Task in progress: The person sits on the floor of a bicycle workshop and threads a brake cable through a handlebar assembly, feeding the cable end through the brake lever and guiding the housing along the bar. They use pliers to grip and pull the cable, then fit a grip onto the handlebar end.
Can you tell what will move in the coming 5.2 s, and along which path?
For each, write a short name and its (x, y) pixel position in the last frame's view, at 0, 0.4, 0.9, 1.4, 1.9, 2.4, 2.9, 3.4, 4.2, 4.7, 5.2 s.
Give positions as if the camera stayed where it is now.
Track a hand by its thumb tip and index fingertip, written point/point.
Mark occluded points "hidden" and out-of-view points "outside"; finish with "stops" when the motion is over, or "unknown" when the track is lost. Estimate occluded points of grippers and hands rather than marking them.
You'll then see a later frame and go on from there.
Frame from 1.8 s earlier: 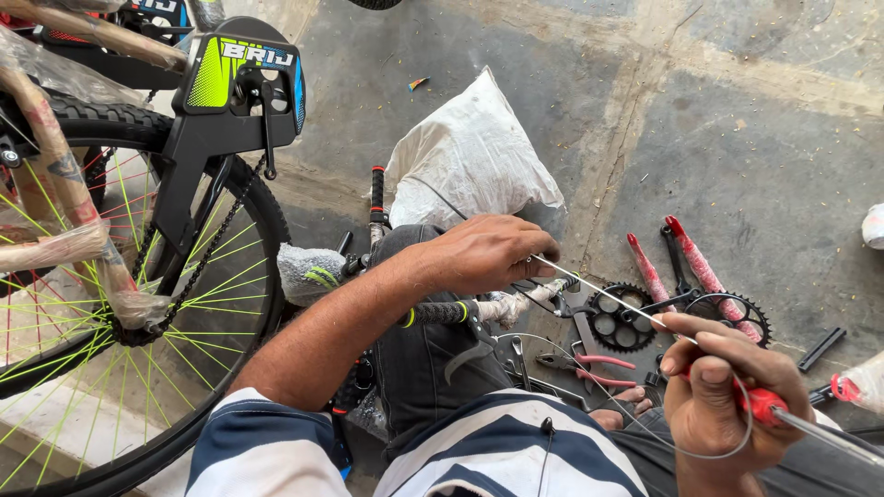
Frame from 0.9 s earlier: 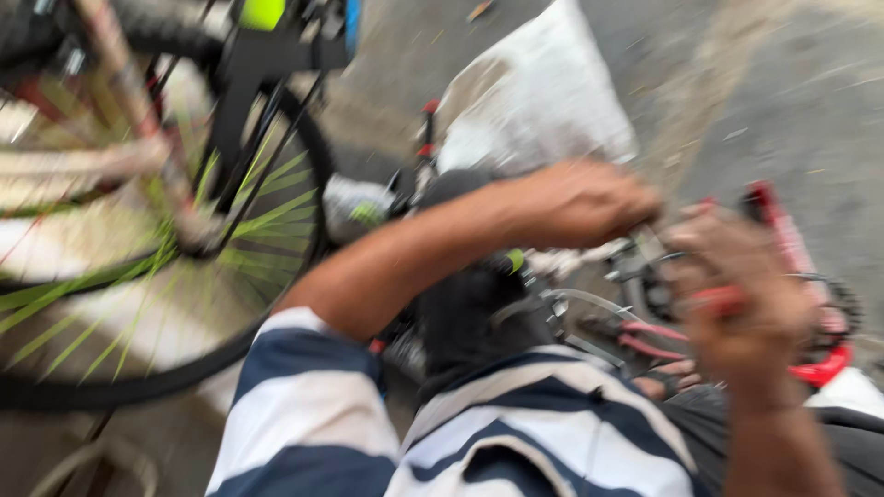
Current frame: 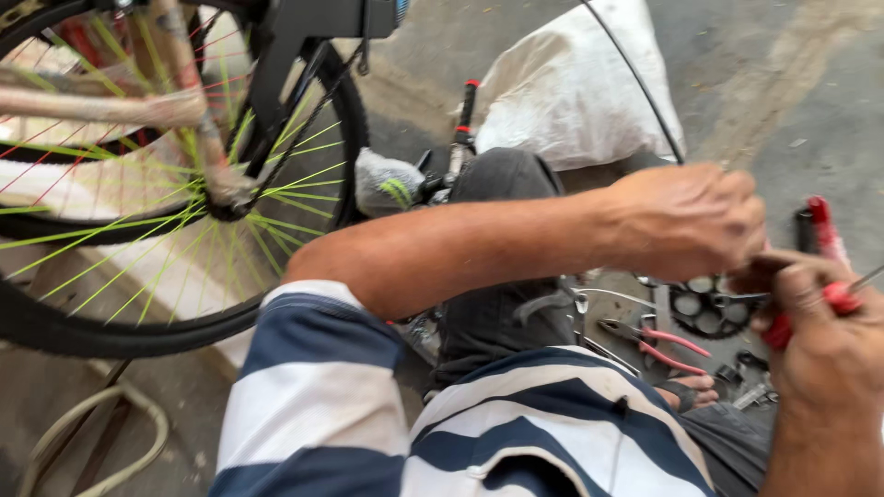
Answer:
wrapped handlebar with black and green grips: (604, 263) (604, 263) (604, 263) (604, 263) (604, 263) (604, 263) (604, 263) (604, 263) (604, 263) (615, 270) (626, 275)
brake cable with black housing: (663, 131) outside (759, 268) (611, 268) (699, 250) (697, 249) (686, 258) (713, 235) (626, 232) (632, 230) (643, 246)
red-handled screwdriver: (837, 297) outside (867, 285) (660, 256) (604, 271) (600, 272) (649, 279) (629, 295) (604, 315) stops
left hand: (725, 250)/(725, 234) (775, 385)/(810, 386) (702, 292)/(678, 299) (601, 257)/(598, 242) (671, 189)/(650, 157) (633, 216)/(611, 168) (799, 284)/(770, 242) (728, 217)/(808, 210) (640, 296)/(646, 289) (613, 268)/(637, 243) (628, 260)/(646, 230)
right hand: (793, 261)/(762, 263) (866, 273)/(851, 279) (869, 261)/(864, 265) (639, 249)/(645, 253) (593, 258)/(595, 263) (583, 260)/(580, 264) (628, 262)/(633, 260) (617, 336)/(615, 314) (627, 270)/(645, 236) (620, 274)/(644, 257) (630, 280)/(636, 268)

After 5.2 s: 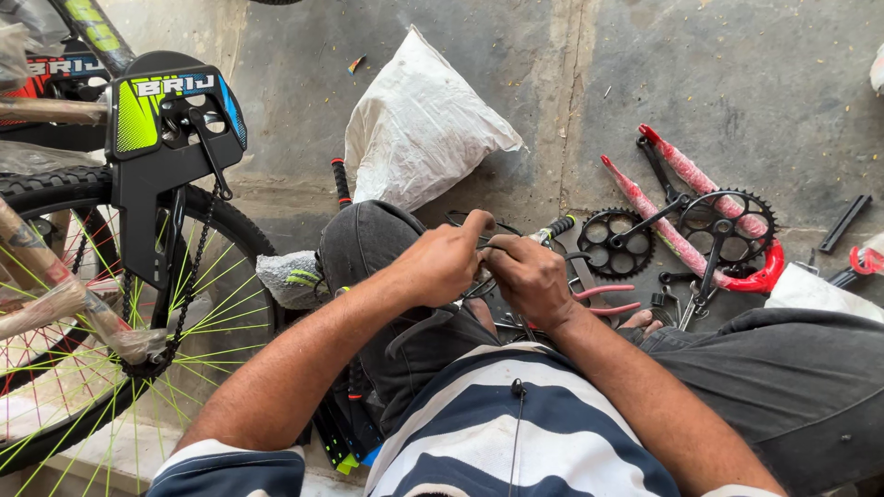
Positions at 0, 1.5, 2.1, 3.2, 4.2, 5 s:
wrapped handlebar with black and green grips: (483, 265) (491, 264) (488, 262) (577, 158) (555, 181) (571, 159)
brake cable with black housing: (490, 235) (494, 271) (511, 254) (528, 164) stops
left hand: (478, 252)/(482, 222) (489, 284)/(493, 253) (395, 286)/(387, 275) (514, 247)/(503, 248) (513, 294)/(486, 251) (510, 268)/(497, 244)
right hand: (490, 267)/(486, 256) (509, 274)/(500, 284) (546, 228)/(540, 225) (566, 235)/(581, 220) (686, 406)/(697, 406) (654, 288)/(658, 269)

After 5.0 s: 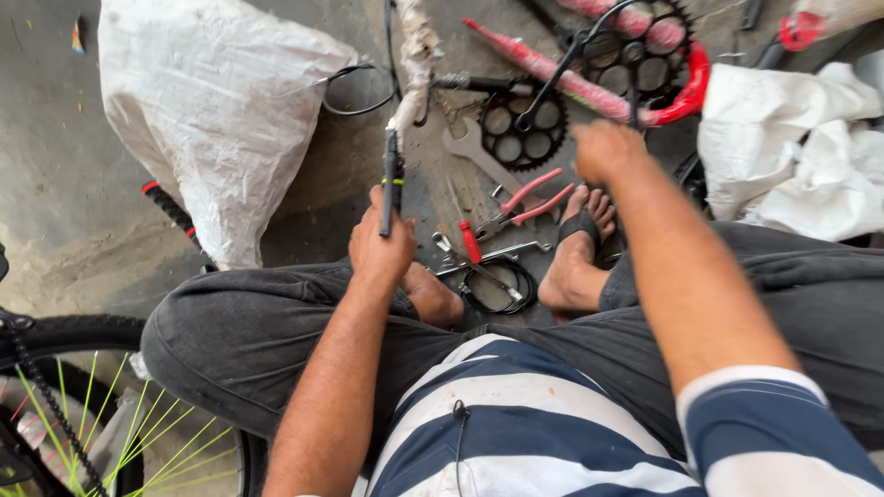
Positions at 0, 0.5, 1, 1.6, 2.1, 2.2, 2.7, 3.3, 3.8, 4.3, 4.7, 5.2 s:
wrapped handlebar with black and green grips: (417, 48) (418, 65) (420, 22) (376, 53) (381, 50) (378, 58) (375, 65) (375, 68) (369, 67) (360, 63) (377, 66) (401, 54)
crumpled white sack with black print: (790, 145) (790, 145) (790, 145) (790, 145) (786, 151) (780, 143) (859, 194) (864, 187) outside (869, 205) stops
left hand: (414, 219)/(385, 200) (421, 223)/(388, 203) (420, 190)/(386, 184) (398, 204)/(359, 200) (392, 208)/(351, 206) (385, 213)/(346, 211) (376, 218)/(341, 221) (376, 217)/(342, 224) (373, 221)/(338, 221) (369, 224)/(332, 224) (378, 220)/(350, 227) (417, 199)/(390, 197)
right hand: (577, 158)/(573, 131) (581, 170)/(582, 156) (547, 162)/(564, 142) (580, 128)/(565, 107) (786, 98)/(852, 66) (726, 148)/(796, 117) outside (787, 167)/(816, 158) (836, 122)/(814, 124) (755, 173)/(770, 162) (766, 189)/(778, 184) (697, 179)/(706, 155)

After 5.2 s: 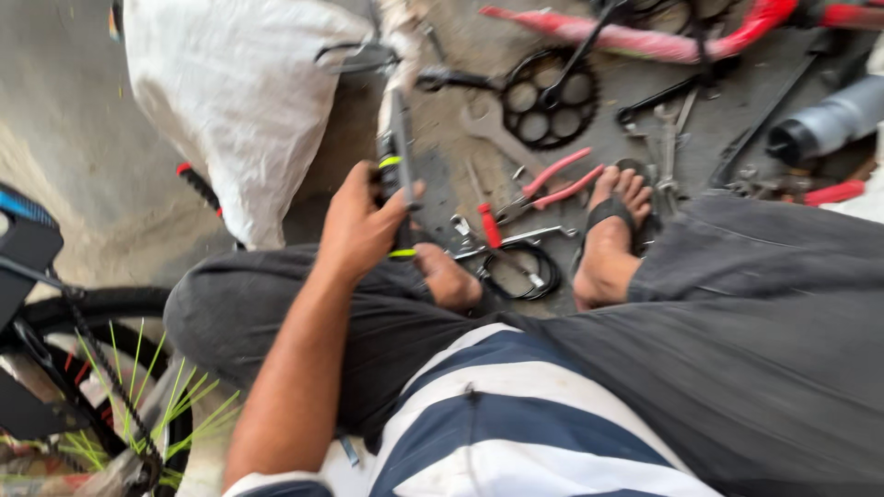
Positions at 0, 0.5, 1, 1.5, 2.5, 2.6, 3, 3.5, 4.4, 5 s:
wrapped handlebar with black and green grips: (401, 28) (395, 83) (395, 64) (395, 45) (377, 90) (377, 93) (375, 93) (381, 92) (391, 97) (395, 92)
left hand: (419, 186)/(396, 182) (426, 198)/(392, 191) (420, 196)/(388, 185) (422, 183)/(390, 184) (382, 259)/(347, 226) (379, 262)/(341, 220) (381, 278)/(337, 218) (407, 291)/(377, 249) (429, 268)/(406, 230) (448, 257)/(423, 214)
right hand: (743, 162)/(757, 133) (647, 143)/(646, 99) (751, 190)/(756, 130) (765, 179)/(814, 107) (675, 323)/(686, 314) (641, 337)/(650, 325) (702, 299)/(724, 294) (704, 299)/(724, 292) outside (847, 221)/(812, 255)

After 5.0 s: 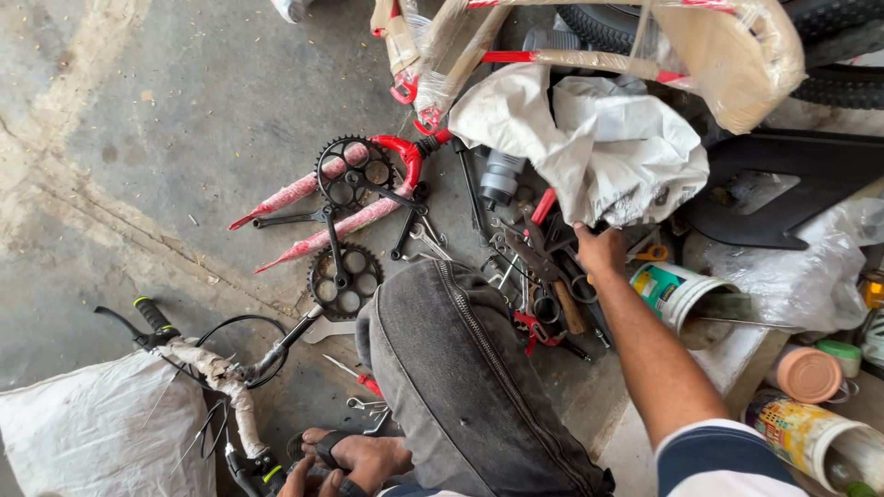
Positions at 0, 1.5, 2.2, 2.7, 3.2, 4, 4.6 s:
crumpled white sack with black print: (587, 145) (562, 203) (527, 135) stops
white tub with green label: (677, 297) (677, 297) (677, 297) (677, 297) (679, 307) (636, 379) (655, 361)
right hand: (568, 215)/(582, 243) (560, 263)/(553, 275) (467, 239)/(480, 232) (598, 317)/(614, 311) (654, 325)/(670, 318) (606, 399)/(621, 397) (625, 355)/(662, 352)

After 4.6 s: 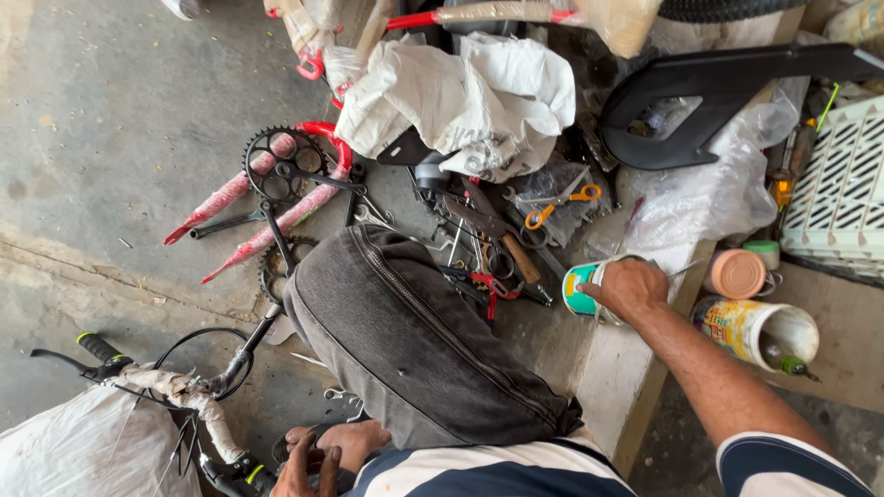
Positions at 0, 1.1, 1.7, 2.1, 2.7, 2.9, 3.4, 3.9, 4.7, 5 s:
wrapped handlebar with black and green grips: (186, 391) (181, 390) (179, 388) (177, 397) (183, 409) (139, 424) stops
left hand: (335, 445)/(310, 430) (340, 463)/(316, 449) (343, 492)/(306, 471) (347, 496)/(308, 483) outside/(290, 490) outside outside (441, 473)/(432, 474) outside/(271, 495) outside
right hand: (576, 290)/(610, 281) (539, 159)/(543, 156) (459, 276)/(476, 256) (480, 276)/(493, 256) (468, 365)/(474, 357) (445, 338)/(449, 330) (366, 327)/(365, 318) (373, 272)/(370, 266) (387, 245)/(371, 246) (262, 376)/(251, 361)

